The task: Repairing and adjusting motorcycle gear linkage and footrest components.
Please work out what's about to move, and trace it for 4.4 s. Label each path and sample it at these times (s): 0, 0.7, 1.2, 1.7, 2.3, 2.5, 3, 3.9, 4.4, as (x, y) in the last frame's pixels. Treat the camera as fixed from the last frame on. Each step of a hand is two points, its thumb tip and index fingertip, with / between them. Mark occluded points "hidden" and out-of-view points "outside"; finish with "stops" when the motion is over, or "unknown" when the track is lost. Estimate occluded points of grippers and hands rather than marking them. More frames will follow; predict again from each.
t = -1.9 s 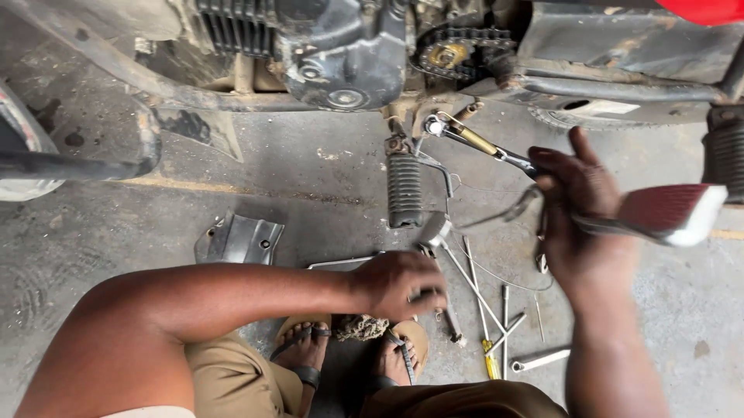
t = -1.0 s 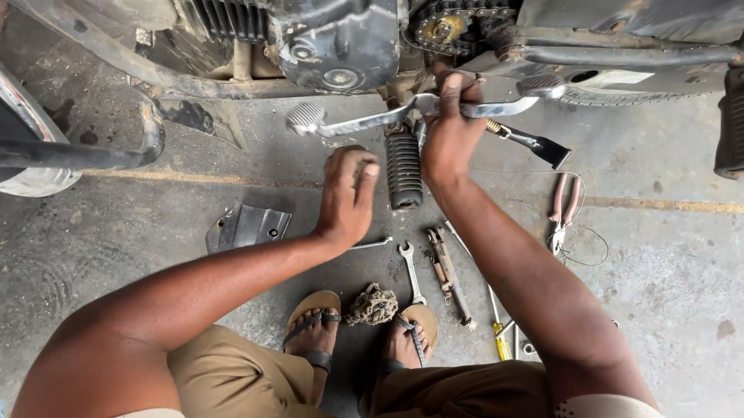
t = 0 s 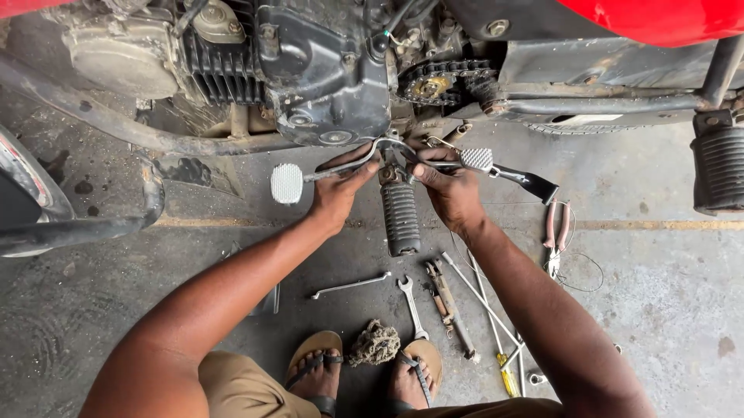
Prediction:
chrome heel-toe gear shift lever: (384, 143) (385, 141) (387, 143) (389, 142) (393, 135) stops
left hand: (374, 167)/(370, 148) (377, 157)/(372, 151) (381, 151)/(376, 153) (381, 149)/(377, 149) (360, 168)/(365, 161) (356, 167)/(355, 172) (351, 172)/(351, 171) (284, 184)/(289, 198) (288, 187)/(290, 201)
right hand: (417, 170)/(422, 156) (413, 162)/(421, 145) (407, 164)/(410, 154) (427, 153)/(400, 172) (427, 167)/(424, 172) (425, 179)/(426, 183) (497, 136)/(501, 151) (495, 135)/(485, 144) (493, 136)/(485, 155)

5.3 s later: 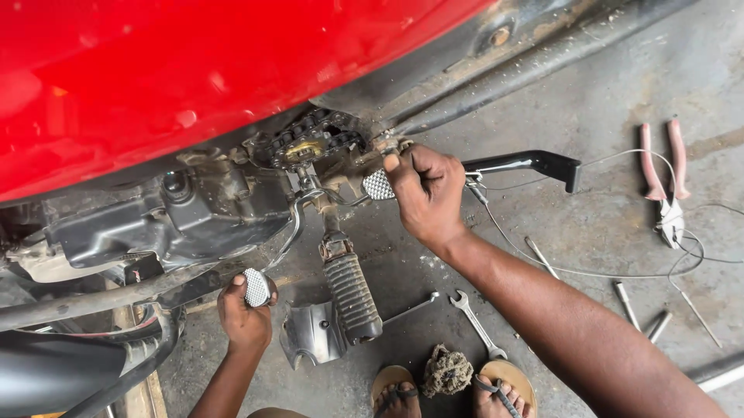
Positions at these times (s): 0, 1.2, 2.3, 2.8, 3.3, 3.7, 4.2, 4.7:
chrome heel-toe gear shift lever: (307, 195) (296, 215) (288, 217) (288, 216) (286, 219) (280, 242) (156, 387) (189, 389)
left hand: (236, 279)/(253, 280) (234, 289)/(255, 291) (225, 292)/(252, 292) (229, 287)/(253, 290) (233, 290)/(258, 292) (228, 302)/(252, 304) (192, 363)/(181, 348) (179, 400)/(165, 374)
right hand: (394, 154)/(416, 187) (377, 173)/(386, 203) (367, 179)/(374, 201) (365, 175)/(374, 196) (362, 173)/(371, 199) (364, 228)/(376, 232) outside/(220, 412) outside

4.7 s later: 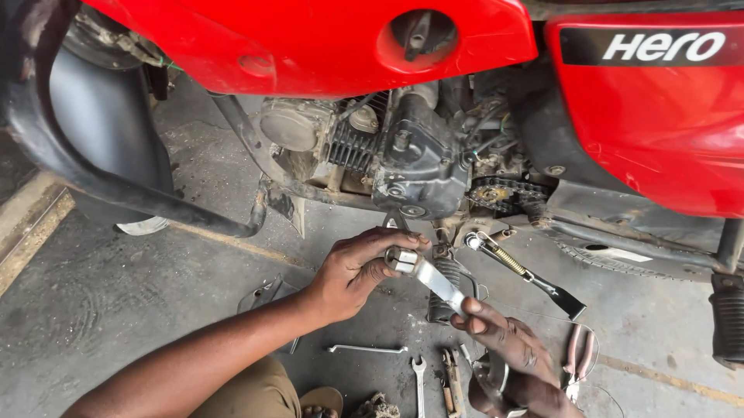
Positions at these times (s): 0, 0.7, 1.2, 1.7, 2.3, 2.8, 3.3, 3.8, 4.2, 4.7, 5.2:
chrome heel-toe gear shift lever: (407, 262) (406, 270) (423, 286) (443, 301) (452, 307) (448, 299) (441, 285) (437, 280) (430, 265) (423, 256) (423, 267)
left hand: (400, 264)/(417, 239) (400, 275)/(420, 249) (412, 284)/(434, 267) (419, 307)/(445, 282) (440, 337)/(436, 303) (440, 325)/(429, 296) (436, 308)/(420, 285) (432, 298)/(420, 278) (420, 261)/(425, 250) (412, 241)/(423, 252) (416, 250)/(423, 261)
right hand: (474, 373)/(476, 328) (443, 402)/(432, 364) (451, 389)/(472, 335) (472, 310)/(450, 291) (461, 273)/(451, 292) (453, 266)/(443, 286) (453, 262)/(439, 267) (455, 261)/(440, 263) (465, 270)/(441, 253) (427, 287)/(435, 247) (445, 306)/(441, 278)

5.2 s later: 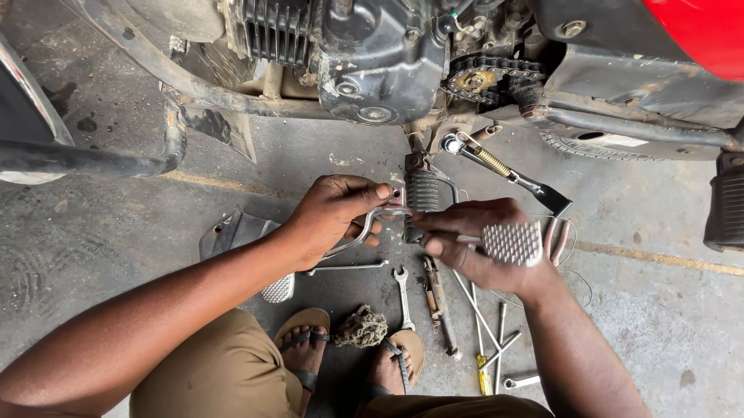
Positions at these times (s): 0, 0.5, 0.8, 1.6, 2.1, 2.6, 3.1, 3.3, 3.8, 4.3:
chrome heel-toe gear shift lever: (395, 208) (435, 149) (441, 131) (430, 122) (433, 119) (432, 113) (434, 111) (435, 113) (429, 108) (386, 135)
left hand: (385, 188)/(396, 199) (380, 215)/(370, 163) (349, 171)/(339, 162) (326, 158)/(334, 158) (330, 156)/(336, 154) (331, 149)/(336, 148) (330, 137)/(338, 152) (325, 141)/(330, 151) (311, 145)/(314, 151) (316, 161)/(320, 151)
right hand: (424, 252)/(417, 218) (499, 162)/(470, 164) (507, 154)/(476, 151) (471, 155)/(479, 138) (472, 151)/(472, 140) (471, 141)/(468, 144) (482, 144)/(482, 143) (524, 138)/(515, 140) (536, 129)/(527, 143) (506, 228)/(514, 232)

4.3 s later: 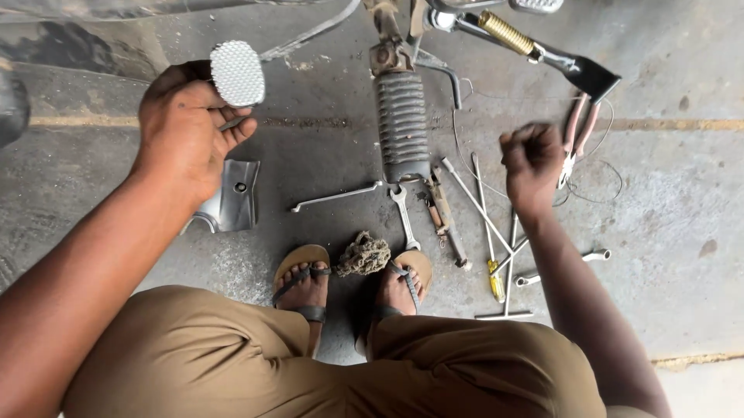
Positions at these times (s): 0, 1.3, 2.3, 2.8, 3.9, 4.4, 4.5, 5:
chrome heel-toe gear shift lever: (320, 29) (221, 45) (221, 45) (221, 45) outside outside outside outside
dirty crumpled rag: (364, 254) (414, 258) (402, 270) stops
rusty side stand: (445, 216) (445, 216) (533, 197) (524, 204) hidden hidden hidden hidden
left hand: (223, 90)/(224, 73) (285, 113)/(288, 109) (248, 122)/(243, 117) (267, 150)/(263, 139) (325, 10)/(319, 2) outside outside outside
right hand: (504, 137)/(514, 140) (435, 265)/(432, 260) (526, 207)/(533, 204) (493, 223)/(490, 221) outside outside outside outside

